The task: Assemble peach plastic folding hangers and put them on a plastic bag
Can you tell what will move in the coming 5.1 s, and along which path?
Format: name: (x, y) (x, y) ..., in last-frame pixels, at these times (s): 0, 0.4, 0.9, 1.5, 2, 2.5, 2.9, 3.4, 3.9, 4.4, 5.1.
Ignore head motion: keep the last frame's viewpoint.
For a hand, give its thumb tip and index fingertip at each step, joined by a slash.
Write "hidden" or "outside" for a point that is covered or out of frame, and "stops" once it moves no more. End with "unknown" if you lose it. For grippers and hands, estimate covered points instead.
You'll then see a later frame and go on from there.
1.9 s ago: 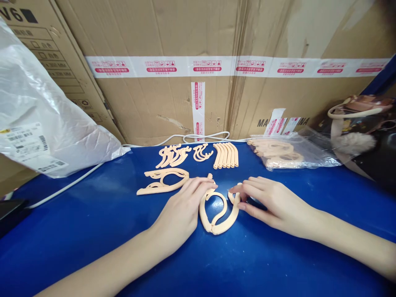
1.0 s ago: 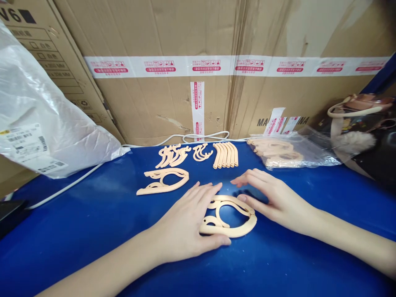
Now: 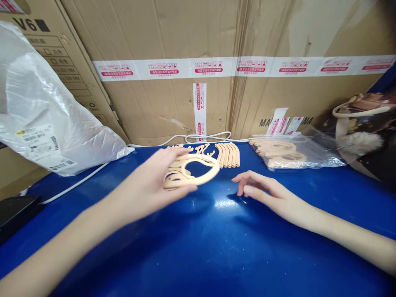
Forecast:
assembled peach folding hanger: (192, 171) (169, 173) (169, 175) (168, 176) stops
long peach hanger arm: (237, 154) (237, 154) (237, 154) (237, 154) (237, 154) (237, 154) (240, 158) (249, 168) (228, 223) (220, 221) (222, 227)
long peach hanger arm: (233, 154) (233, 154) (233, 154) (233, 154) (233, 154) (233, 154) (236, 158) (251, 164) (228, 216) (218, 213) (219, 220)
peach hanger hook: hidden hidden hidden hidden hidden hidden hidden hidden hidden (199, 154) (195, 173)
left hand: (196, 186)/(192, 154) (169, 184)/(167, 160) (168, 186)/(169, 163) (163, 189)/(163, 159) (152, 188)/(155, 158) (151, 187)/(154, 158) (150, 180)/(148, 150) (141, 151)/(136, 131) (216, 251)/(207, 233) (208, 230)/(204, 218) (208, 240)/(202, 230)
right hand: (241, 189)/(232, 186) (236, 218)/(223, 191) stops

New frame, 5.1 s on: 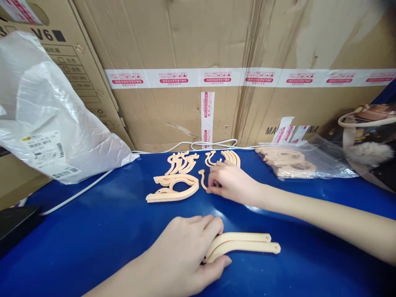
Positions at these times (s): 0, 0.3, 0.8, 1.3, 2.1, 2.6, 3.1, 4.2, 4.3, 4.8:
long peach hanger arm: (241, 246) (242, 247) (245, 248) (245, 249) (247, 253) (247, 256) (248, 250) (252, 250) (254, 252) (255, 258)
long peach hanger arm: (238, 237) (240, 237) (241, 238) (241, 239) (242, 243) (243, 244) (243, 239) (248, 238) (243, 235) (243, 235)
peach hanger hook: (204, 181) (237, 202) (255, 208) (255, 208) (255, 208) (255, 208) (257, 209) (244, 197) (241, 196) (234, 196)
short peach hanger clip extension: hidden hidden hidden (191, 162) (217, 194) (212, 211) (223, 201) stops
short peach hanger clip extension: hidden hidden hidden (186, 162) (219, 190) (213, 204) (225, 195) stops
left hand: (226, 260)/(218, 247) (223, 258)/(222, 249) (224, 258)/(223, 247) (223, 262)/(222, 247) (226, 263)/(224, 250) (226, 259)/(219, 248) (229, 257)/(214, 255) (233, 258)/(224, 255) (232, 258)/(224, 258) (232, 229)/(224, 226)
right hand: (208, 189)/(212, 188) (242, 211)/(250, 215) (233, 175)/(236, 175) (198, 160)/(187, 156) (232, 189)/(229, 186) (226, 194)/(220, 186) (252, 194)/(241, 192) (239, 210)/(237, 212) (237, 209)/(235, 213) (233, 210)/(231, 214)

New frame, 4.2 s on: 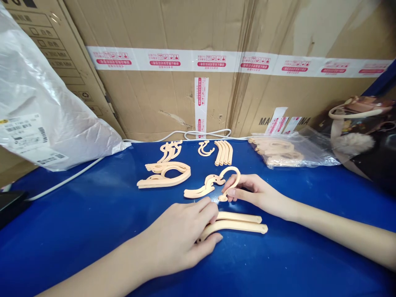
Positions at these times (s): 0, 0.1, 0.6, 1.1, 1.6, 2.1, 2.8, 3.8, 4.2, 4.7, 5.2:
long peach hanger arm: (234, 225) (235, 227) (231, 228) (197, 197) (204, 205) (207, 198) (211, 197) (211, 200) (212, 200) (159, 202) (185, 209)
long peach hanger arm: (232, 216) (228, 214) (228, 214) (228, 214) (228, 214) (228, 214) (228, 214) (228, 214) (228, 214) (228, 214) (219, 200)
peach hanger hook: (231, 181) (229, 180) (223, 180) (226, 182) (226, 179) (226, 173) (227, 173) (229, 174) (230, 174) (221, 180) (194, 160)
left hand: (217, 235)/(210, 233) (217, 234)/(209, 235) (216, 207)/(209, 205) (205, 191)/(195, 214) (201, 206)/(204, 211) (204, 204)/(213, 198) (202, 205)/(216, 194) (198, 207)/(216, 196) (187, 210)/(216, 192) (217, 202)/(215, 208) (209, 180)/(207, 181)
right hand: (226, 192)/(224, 195) (224, 191)/(223, 196) (220, 192)/(218, 197) (223, 188)/(222, 185) (226, 185)/(218, 164) (227, 180)/(220, 161) (228, 180)/(220, 160) (227, 179)/(221, 158) (230, 178)/(222, 155) (223, 192)/(218, 164) (229, 202)/(217, 203)

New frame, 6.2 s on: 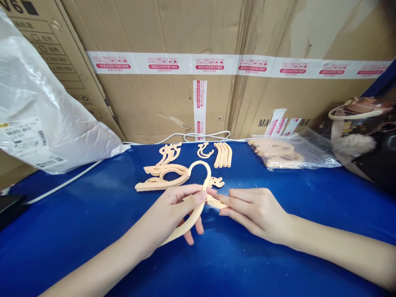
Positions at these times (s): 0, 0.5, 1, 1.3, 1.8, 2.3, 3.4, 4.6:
long peach hanger arm: (183, 229) (175, 233) (174, 236) (173, 236) (174, 236) (191, 213) (239, 196) (230, 204)
long peach hanger arm: (218, 204) (217, 206) (216, 207) (216, 207) (216, 207) (221, 200) (233, 174) (237, 170)
peach hanger hook: (201, 172) (201, 176) (202, 177) (202, 175) (203, 174) (205, 176) (237, 184) (238, 178)
short peach hanger clip extension: hidden hidden hidden hidden hidden hidden (208, 189) (197, 200)
left hand: (211, 193)/(216, 192) (209, 192)/(216, 192) (211, 195)/(217, 199) (213, 196)/(219, 201) (214, 200)/(217, 205) (213, 203)/(208, 216) (219, 221)/(221, 188) (196, 188)/(193, 194)
right hand: (224, 212)/(212, 198) (222, 213)/(216, 206) (223, 215)/(212, 201) (222, 216)/(213, 203) (223, 215)/(214, 205) (220, 204)/(222, 199) (249, 177)/(246, 178) (233, 209)/(231, 205)

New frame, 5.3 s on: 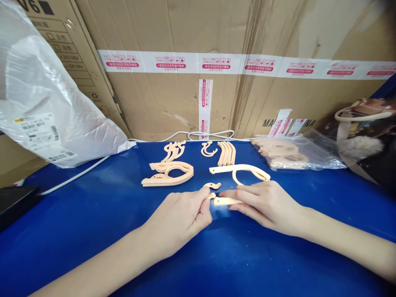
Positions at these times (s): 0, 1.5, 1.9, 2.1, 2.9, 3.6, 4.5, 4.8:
long peach hanger arm: (231, 201) (230, 206) (228, 212) (227, 215) (232, 202) (232, 214) (228, 222) (235, 236)
long peach hanger arm: (239, 167) (236, 177) (236, 177) (234, 175) (226, 168) (224, 160) (230, 192) (237, 209)
peach hanger hook: (241, 176) (238, 184) (236, 184) (234, 183) (231, 177) (227, 169) (236, 199) (240, 213)
short peach hanger clip extension: (209, 197) (210, 209) (209, 216) (208, 215) (205, 210) (210, 212) (222, 215) (221, 213)
left hand: (209, 199)/(203, 214) (214, 210)/(203, 214) (215, 214)/(203, 219) (214, 221)/(206, 225) (202, 217)/(209, 213) (198, 210)/(210, 221) (212, 231)/(226, 224) (208, 232)/(225, 233)
right hand: (234, 206)/(222, 199) (231, 213)/(222, 210) (232, 217)/(221, 213) (230, 220)/(219, 211) (240, 176)/(231, 176) (239, 175)/(228, 171) (234, 197)/(225, 193) (233, 193)/(222, 189)

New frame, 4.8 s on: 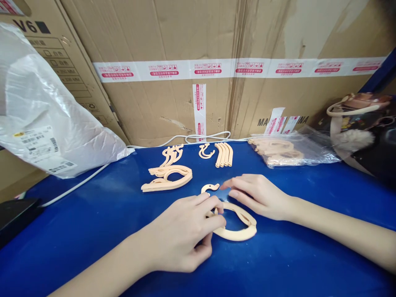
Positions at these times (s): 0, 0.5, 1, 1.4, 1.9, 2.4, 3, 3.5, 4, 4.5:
long peach hanger arm: (234, 235) (203, 227) (210, 188) (212, 186) (210, 181) (210, 180) (211, 181) (213, 182) (214, 183) (214, 186)
long peach hanger arm: (235, 209) (228, 248) (214, 233) (222, 226) (224, 209) (223, 205) (221, 208) (222, 206) (222, 207) (222, 210)
peach hanger hook: (238, 212) (218, 233) (203, 212) hidden hidden hidden hidden hidden hidden hidden
short peach hanger clip extension: (219, 213) (217, 210) (210, 193) (213, 190) hidden hidden hidden hidden hidden hidden
short peach hanger clip extension: (209, 188) (222, 179) (241, 187) (236, 189) (239, 192) (239, 192) (238, 196) (234, 197) (234, 200) (237, 205)
left hand: (207, 233)/(224, 233) (217, 227)/(213, 216) (205, 197)/(206, 197) (222, 234)/(218, 234) (223, 217)/(215, 226) (221, 212)/(217, 219) (223, 215)/(216, 220) (221, 215)/(217, 221) (219, 216)/(217, 221) (218, 218)/(218, 222)
right hand: (231, 193)/(220, 189) (233, 167)/(233, 168) (234, 192)/(225, 182) (239, 192)/(224, 191) (237, 196)/(235, 203) (241, 194)/(242, 206) (232, 201)/(240, 214) (232, 200)/(242, 212) (233, 205)/(237, 209) (233, 209)/(238, 208)

